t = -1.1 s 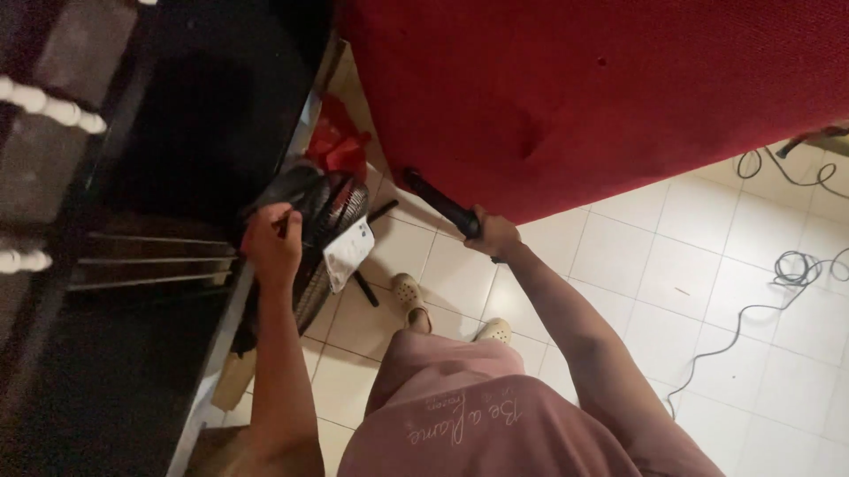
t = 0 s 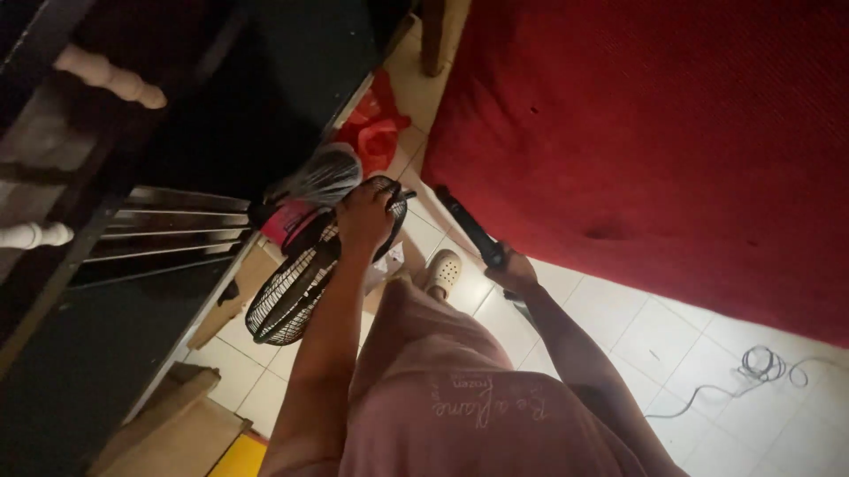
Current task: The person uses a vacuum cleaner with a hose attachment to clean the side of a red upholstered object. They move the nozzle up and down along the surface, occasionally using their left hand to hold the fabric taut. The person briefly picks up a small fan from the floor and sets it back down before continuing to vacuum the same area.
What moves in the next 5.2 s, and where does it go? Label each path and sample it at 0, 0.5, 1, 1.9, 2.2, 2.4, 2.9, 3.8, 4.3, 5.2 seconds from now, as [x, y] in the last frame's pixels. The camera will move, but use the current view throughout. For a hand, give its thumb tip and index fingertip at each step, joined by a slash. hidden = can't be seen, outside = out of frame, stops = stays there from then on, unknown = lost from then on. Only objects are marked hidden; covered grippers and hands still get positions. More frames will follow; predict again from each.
black vacuum hose with nozzle: [480, 240] [494, 259] [506, 291] [536, 335] [518, 335] [515, 330] [491, 309] [498, 288] [528, 312] [433, 251]
black fan with wire grille: [318, 268] [321, 260] [333, 266] [319, 273] [308, 277] [307, 280] [307, 293] [315, 293] stops
left hand: [392, 209]/[389, 191] [390, 216]/[381, 204] [389, 222]/[397, 203] [371, 227]/[379, 207] [362, 233]/[370, 215] [360, 241]/[370, 221] [348, 272]/[365, 251] [360, 268]/[370, 247] [361, 267]/[370, 246] [367, 272]/[376, 257]
right hand: [481, 277]/[491, 252] [495, 288]/[506, 268] [493, 315]/[514, 305] [510, 342]/[534, 346] [493, 345]/[517, 347] [490, 342]/[513, 343] [472, 328]/[495, 320] [483, 308]/[508, 296] [510, 326]/[534, 322] [432, 279]/[447, 257]

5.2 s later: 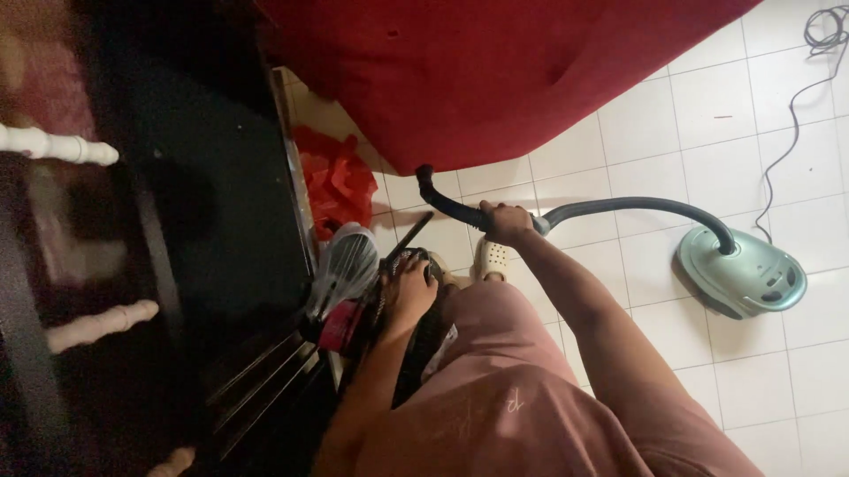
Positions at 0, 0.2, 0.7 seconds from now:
black vacuum hose with nozzle: [467, 215] [487, 202] [544, 195]
right hand: [487, 236]/[481, 208] [503, 224]/[501, 197] [555, 220]/[559, 194]

